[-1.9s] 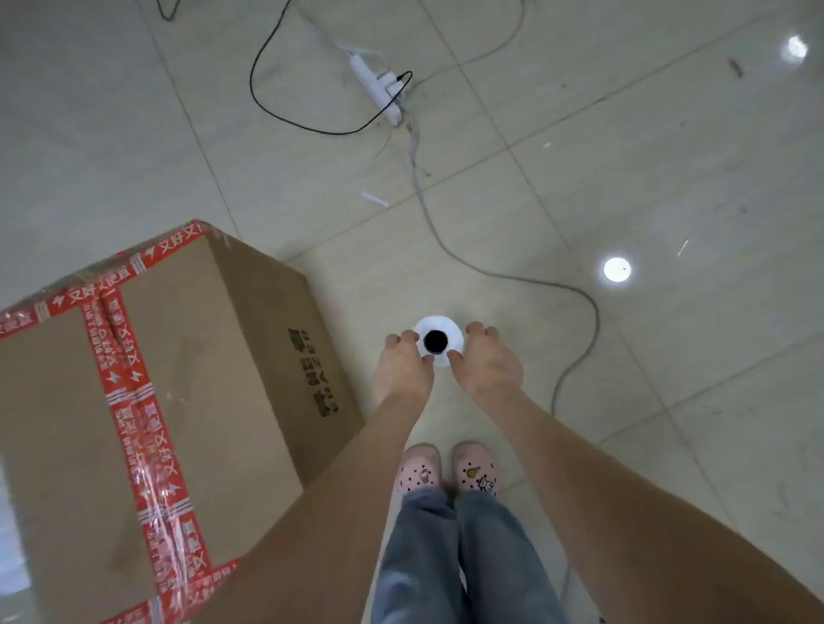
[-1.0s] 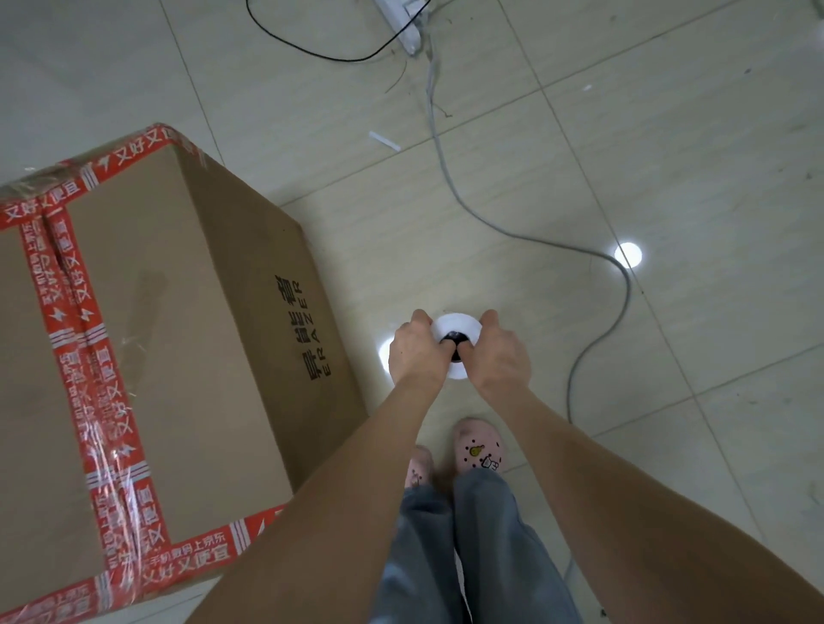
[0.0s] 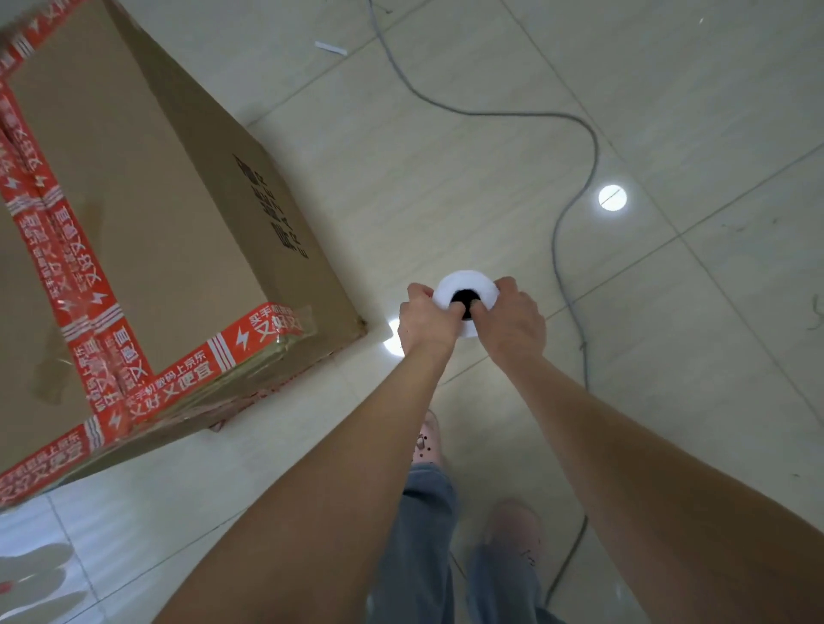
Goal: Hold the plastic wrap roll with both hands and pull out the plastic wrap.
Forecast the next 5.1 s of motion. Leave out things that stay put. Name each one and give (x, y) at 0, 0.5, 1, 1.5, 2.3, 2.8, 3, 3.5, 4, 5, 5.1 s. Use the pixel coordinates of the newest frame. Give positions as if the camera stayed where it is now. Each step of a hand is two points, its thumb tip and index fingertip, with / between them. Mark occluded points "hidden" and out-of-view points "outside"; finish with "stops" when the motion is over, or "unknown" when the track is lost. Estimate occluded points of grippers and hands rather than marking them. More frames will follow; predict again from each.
white plastic wrap roll: (466, 305) (479, 314) (480, 311) (481, 316) (480, 316) (490, 317) (492, 318) (488, 317) (489, 324) stops
left hand: (459, 301)/(434, 295) (466, 312)/(450, 309) (467, 298)/(454, 293) (461, 280)/(471, 281) (478, 280)/(487, 277) (502, 318)/(475, 275) (481, 310)/(472, 293) (463, 301)/(459, 299) (484, 308)/(470, 287) (504, 317)/(480, 285) (489, 312)/(471, 289)
right hand: (480, 299)/(495, 293) (489, 311)/(496, 310) (500, 279)/(511, 276) (497, 280)/(501, 277) (504, 274)/(521, 278) (543, 274)/(532, 278) (524, 275)/(526, 276) (520, 268)/(522, 264) (546, 300)/(535, 283) (515, 316)/(518, 301) (510, 313)/(514, 312)

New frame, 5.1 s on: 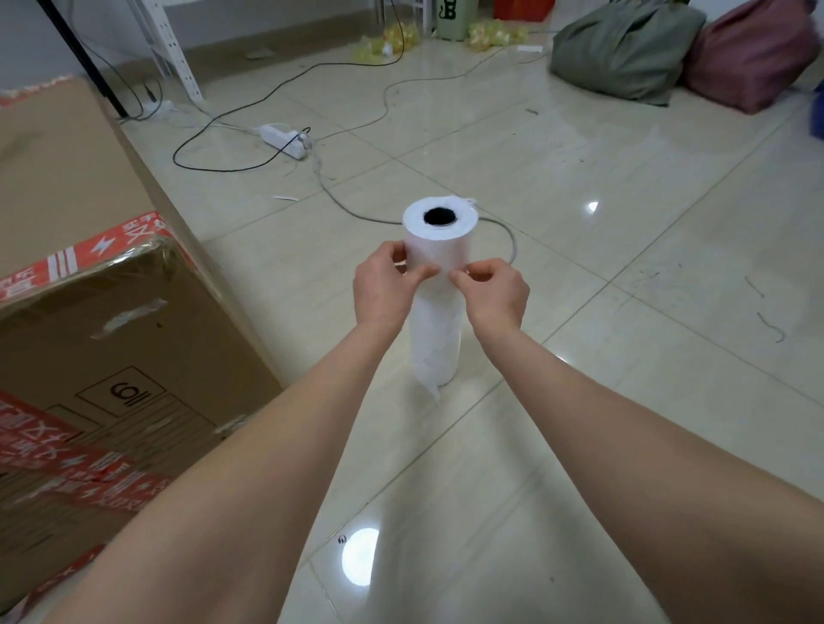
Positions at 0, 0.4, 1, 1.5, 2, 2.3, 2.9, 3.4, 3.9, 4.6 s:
left hand: (434, 264)/(411, 251) (398, 253)/(401, 268) (420, 269)/(422, 276) (437, 260)/(425, 276) (388, 271)/(383, 273) (396, 261)/(384, 258) (327, 290)/(335, 278) (338, 273)/(346, 282) (283, 275)/(304, 282) (264, 273)/(272, 279)
right hand: (459, 269)/(464, 271) (437, 295)/(436, 301) (462, 272)/(480, 249) (447, 263)/(466, 264) (416, 293)/(412, 300) (427, 241)/(454, 251) (413, 274)/(487, 253) (393, 226)/(463, 203) (381, 229)/(453, 196) (396, 236)/(457, 200)

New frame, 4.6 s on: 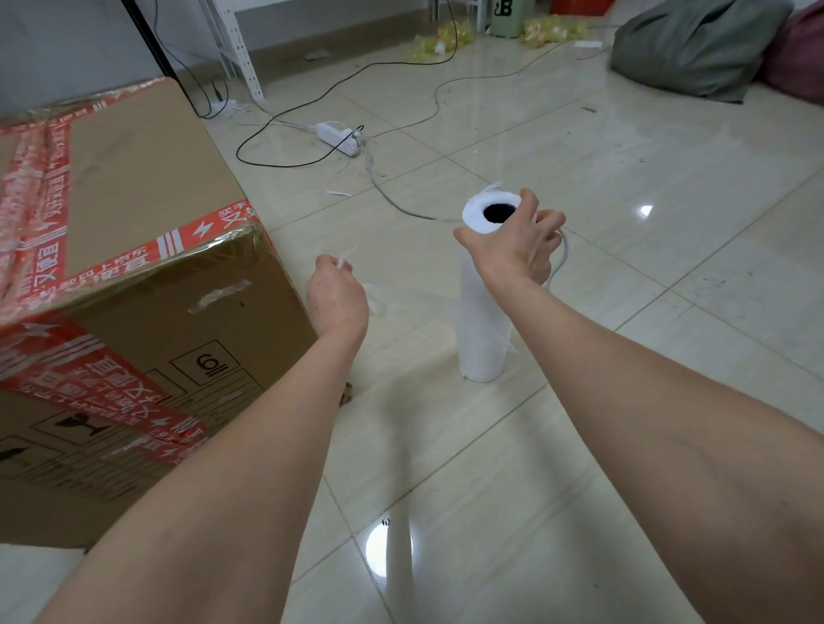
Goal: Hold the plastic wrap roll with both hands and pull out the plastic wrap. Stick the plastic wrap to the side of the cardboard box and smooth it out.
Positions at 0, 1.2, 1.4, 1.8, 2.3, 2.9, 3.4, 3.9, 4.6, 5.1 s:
white plastic wrap roll: (485, 292) (492, 297) (491, 296) (492, 298) (495, 298) (505, 289) (500, 282) stops
left hand: (333, 261)/(338, 268) (371, 331)/(353, 314) (424, 330)/(396, 274) (478, 282)/(443, 254) (389, 285)/(401, 285) (393, 298)/(380, 306) (341, 324)/(347, 328) (334, 325)/(341, 341) (324, 360)/(305, 370) (254, 324)/(255, 328)
right hand: (459, 231)/(522, 197) (481, 242)/(518, 204) (479, 242)/(519, 202) (466, 234)/(521, 205) (478, 250)/(508, 209) (399, 280)/(417, 244) (360, 341)/(358, 356) (365, 330)/(373, 340) (342, 352)/(340, 312) (319, 302)/(322, 305)

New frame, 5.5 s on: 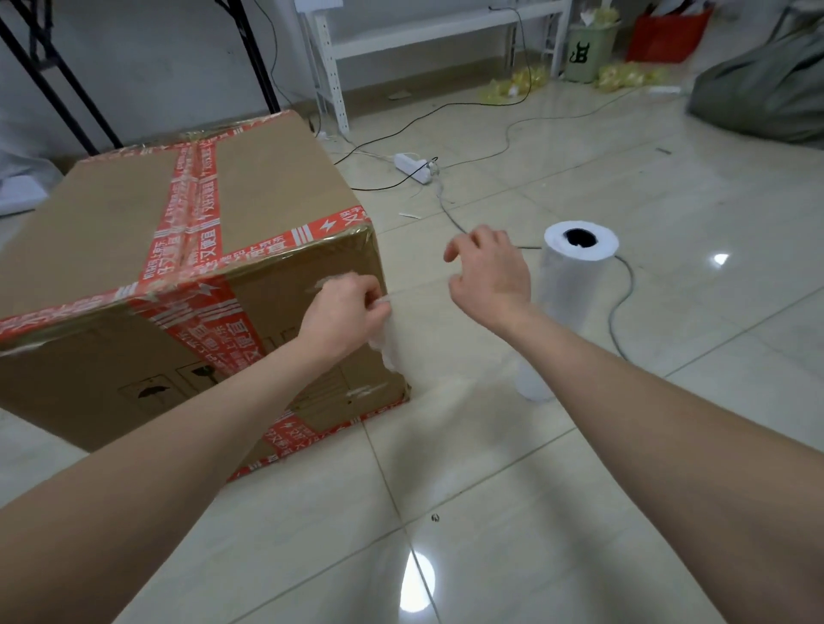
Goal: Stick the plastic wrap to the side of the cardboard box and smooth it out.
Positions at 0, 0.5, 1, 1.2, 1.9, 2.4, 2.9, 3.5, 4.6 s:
white plastic wrap roll: (563, 302) (556, 316) (556, 319) (553, 320) (558, 307) stops
left hand: (381, 296)/(375, 311) (413, 273)/(417, 281) (392, 294)/(389, 306) (375, 290)/(372, 303) (298, 299)/(290, 310) (272, 286)/(272, 273) (324, 323)/(368, 304) (347, 364)/(383, 331) (328, 364)/(358, 362)
right hand: (461, 271)/(449, 249) (540, 238)/(593, 227) (543, 246)/(586, 227) (547, 251)/(578, 222) (411, 274)/(404, 278) (381, 241)/(395, 267) (422, 250)/(421, 227) (382, 405)/(413, 371) (369, 418)/(371, 424)

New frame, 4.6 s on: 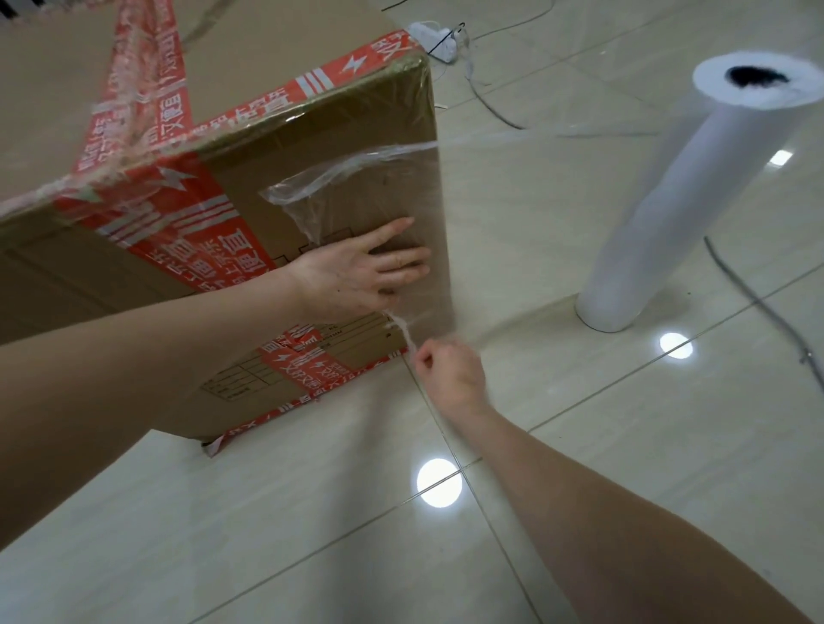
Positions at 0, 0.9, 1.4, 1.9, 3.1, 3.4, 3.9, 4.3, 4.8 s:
left hand: (362, 291)/(400, 287) (404, 333)/(446, 314) (417, 331)/(450, 312) (392, 240)/(453, 187) (388, 229)/(446, 175) (379, 231)/(433, 167) (391, 247)/(446, 195) (383, 244)/(437, 192) (396, 306)/(443, 264)
right hand: (414, 353)/(416, 360) (443, 374)/(435, 359) (459, 356)/(452, 337) (488, 272)/(471, 252) (518, 217)/(498, 188) (490, 230)/(472, 201) (487, 250)/(472, 221) (480, 241)/(466, 214) (485, 253)/(471, 236)

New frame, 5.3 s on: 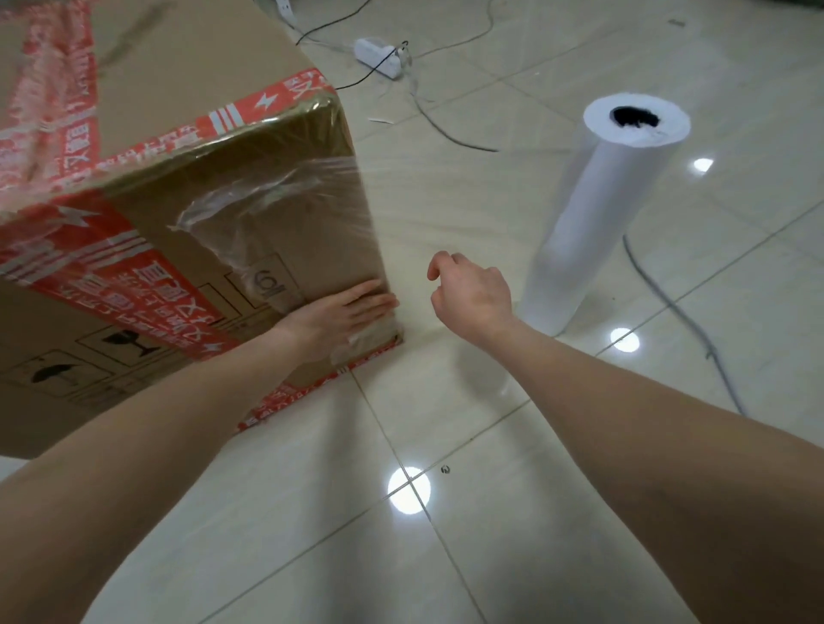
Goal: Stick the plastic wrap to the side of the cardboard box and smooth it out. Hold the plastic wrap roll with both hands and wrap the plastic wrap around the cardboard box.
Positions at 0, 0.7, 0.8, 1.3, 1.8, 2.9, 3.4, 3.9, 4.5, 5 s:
white plastic wrap roll: (595, 219) (595, 219) (595, 219) (595, 219) (595, 219) (550, 206) (442, 132) (405, 118) (403, 125) (375, 107)
left hand: (359, 337)/(400, 310) (356, 354)/(393, 335) (376, 340)/(388, 325) (478, 242)/(490, 228) (624, 39)/(608, 39) (546, 84)/(533, 86) (428, 29)/(411, 33) (388, 25)/(367, 32) (375, 27)/(374, 30) (349, 24)/(341, 35)
right hand: (446, 284)/(433, 269) (458, 295)/(445, 279) (462, 297)/(450, 280) (537, 258)/(515, 241) (759, 14)/(715, 17) (582, 75)/(580, 75) (456, 25)/(459, 23) (418, 19)/(425, 28) (395, 27)/(419, 44) (375, 6)/(370, 10)

